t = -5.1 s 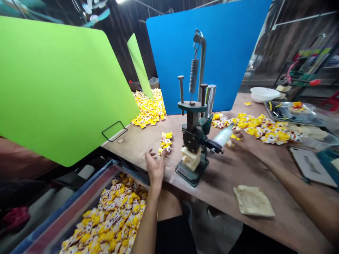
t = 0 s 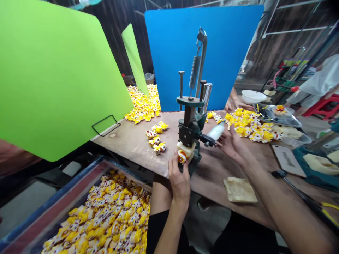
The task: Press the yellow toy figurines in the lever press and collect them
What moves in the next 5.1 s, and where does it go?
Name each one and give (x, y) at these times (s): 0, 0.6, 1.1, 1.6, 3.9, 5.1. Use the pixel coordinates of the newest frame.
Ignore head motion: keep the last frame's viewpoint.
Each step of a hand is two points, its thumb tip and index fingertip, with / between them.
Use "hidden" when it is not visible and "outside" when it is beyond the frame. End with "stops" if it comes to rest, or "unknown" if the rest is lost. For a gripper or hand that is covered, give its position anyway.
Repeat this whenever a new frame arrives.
yellow toy figurine: (182, 156) (169, 153) (160, 151) (160, 150) hidden hidden
yellow toy figurine: hidden hidden (236, 131) (190, 175) hidden hidden
yellow toy figurine: hidden hidden hidden hidden (204, 172) (179, 159)
right hand: (228, 127)/(213, 137) (227, 115)/(204, 141) (234, 132)/(237, 128) (194, 166)/(194, 173) (198, 160)/(203, 164) (224, 104)/(206, 122)

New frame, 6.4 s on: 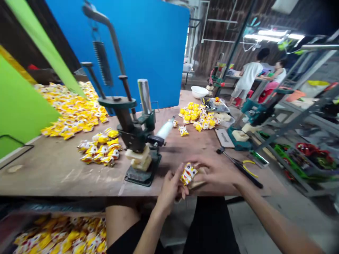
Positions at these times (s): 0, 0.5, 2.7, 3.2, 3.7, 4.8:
square beige mold block: (197, 183) (198, 179) (191, 170) (188, 169) (189, 169) (191, 168)
yellow toy figurine: (188, 174) (198, 173) (190, 169) (186, 167) (187, 167) (189, 167)
left hand: (186, 165)/(185, 176) (192, 162)/(186, 170) (194, 179)/(181, 159) (191, 176)/(178, 161) (188, 174)/(179, 161) (189, 174)/(184, 164)
right hand: (194, 169)/(187, 158) (199, 176)/(195, 167) unknown

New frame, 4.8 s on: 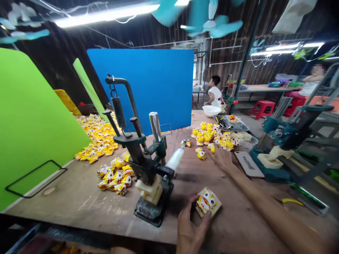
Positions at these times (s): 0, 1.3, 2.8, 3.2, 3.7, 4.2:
square beige mold block: (208, 203) (201, 220) stops
yellow toy figurine: (206, 202) (193, 180) stops
yellow toy figurine: (211, 148) (154, 221) (147, 203) (163, 235) (108, 225) (104, 198)
yellow toy figurine: (201, 153) (201, 153) (201, 153) (201, 153) (200, 155) (206, 162)
left hand: (206, 211)/(200, 196) (155, 236)/(145, 221) (153, 202)/(142, 199) (150, 233)/(159, 231) (120, 224)/(110, 221) (108, 197)/(95, 200)
right hand: (212, 150)/(214, 145) (172, 213)/(171, 207) unknown

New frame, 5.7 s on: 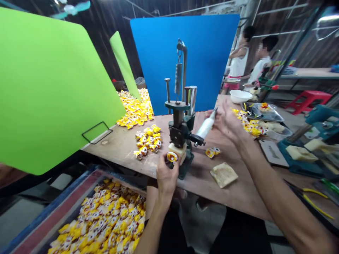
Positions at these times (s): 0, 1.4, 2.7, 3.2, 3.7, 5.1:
press lever with white sleeve: (206, 127) (205, 133) (189, 148) (204, 134) (204, 134) hidden
yellow toy figurine: hidden (206, 163) hidden (153, 165) (154, 155) hidden
left hand: (179, 160)/(171, 156) (193, 187)/(177, 173) unknown
right hand: (225, 97)/(206, 114) (201, 161)/(202, 154) (215, 100)/(205, 119) unknown

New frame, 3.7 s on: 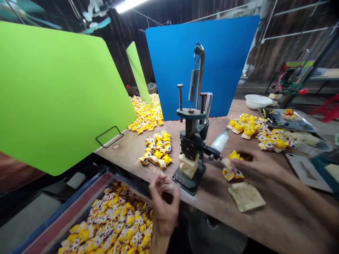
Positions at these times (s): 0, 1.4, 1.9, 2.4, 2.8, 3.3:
yellow toy figurine: hidden (181, 169) (183, 167) (162, 169) (171, 164) (171, 164)
yellow toy figurine: hidden hidden hidden (253, 153) (248, 161) (199, 181)
left hand: (179, 183)/(162, 171) (191, 166)/(180, 163) (189, 174)/(175, 164) (166, 175)/(155, 167) (171, 175)/(157, 167) (196, 193)/(186, 178)

